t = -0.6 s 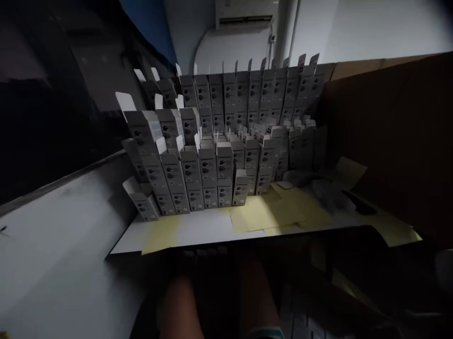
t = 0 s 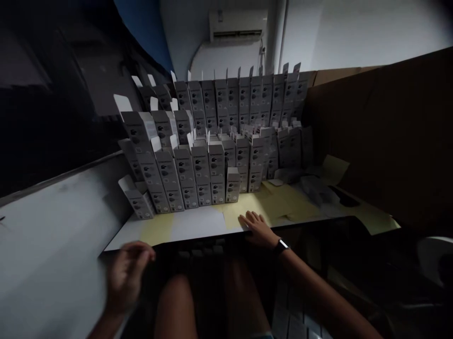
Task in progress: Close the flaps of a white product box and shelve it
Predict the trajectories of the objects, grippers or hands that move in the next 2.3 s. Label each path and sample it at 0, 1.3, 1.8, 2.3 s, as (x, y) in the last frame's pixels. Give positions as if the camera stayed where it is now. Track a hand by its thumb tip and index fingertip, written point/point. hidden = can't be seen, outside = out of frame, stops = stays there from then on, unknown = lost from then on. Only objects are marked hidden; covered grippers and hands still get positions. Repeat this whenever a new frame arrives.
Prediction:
yellow paper sheet: (248, 212) (207, 315) outside (193, 319)
left hand: (146, 250)/(143, 249) (188, 317)/(193, 310) (160, 313)/(185, 325) unknown
right hand: (246, 237)/(241, 216) (217, 330)/(213, 323) outside/(208, 316) (214, 303)/(214, 306)

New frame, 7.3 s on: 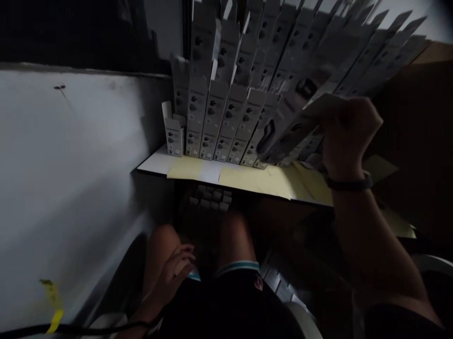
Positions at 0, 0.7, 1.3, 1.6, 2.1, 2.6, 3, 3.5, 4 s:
white product box: (292, 118) outside outside outside outside outside outside outside outside
left hand: (191, 264)/(195, 261) outside outside outside outside outside outside outside outside
right hand: (322, 116)/(330, 112) outside outside/(264, 318) outside/(272, 324) outside outside/(263, 303) outside/(238, 311) outside outside

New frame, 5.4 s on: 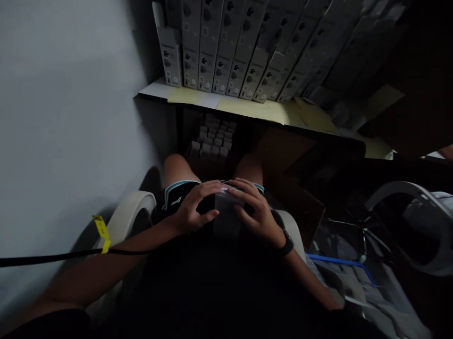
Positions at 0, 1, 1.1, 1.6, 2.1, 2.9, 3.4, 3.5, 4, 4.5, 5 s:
white product box: (228, 213) (224, 209) (222, 210) (219, 208) (220, 208) (222, 207) (222, 208) (222, 208) (215, 207) (237, 193) (287, 160)
left hand: (219, 214)/(223, 192) (216, 210)/(220, 208) (216, 212)/(220, 209) (217, 216)/(220, 212) (220, 221)/(224, 217) (223, 226)/(224, 214) (219, 229)/(227, 223) (220, 230)/(227, 223) (218, 224)/(212, 189) (225, 195)/(229, 169) (282, 165)/(287, 154)
right hand: (237, 205)/(227, 189) (223, 189)/(218, 189) (221, 189)/(216, 189) (217, 187)/(212, 189) (219, 187)/(212, 189) (220, 188)/(214, 187) (220, 188)/(214, 187) (220, 188)/(214, 187) (218, 184)/(211, 179) (250, 176)/(251, 161) (284, 170)/(300, 157)

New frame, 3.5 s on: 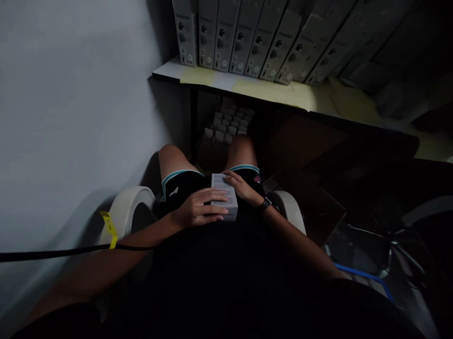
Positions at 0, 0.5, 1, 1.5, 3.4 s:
white product box: (224, 197) (218, 195) (242, 184) (305, 152) hidden
left hand: (219, 218)/(227, 212) (219, 212)/(215, 176) (229, 184)/(236, 157) (298, 158)/(306, 145) (195, 147)/(187, 140)
right hand: (225, 177)/(220, 175) (223, 172)/(217, 166) (258, 167)/(262, 150) (299, 164)/(323, 150) (272, 176)/(270, 179)

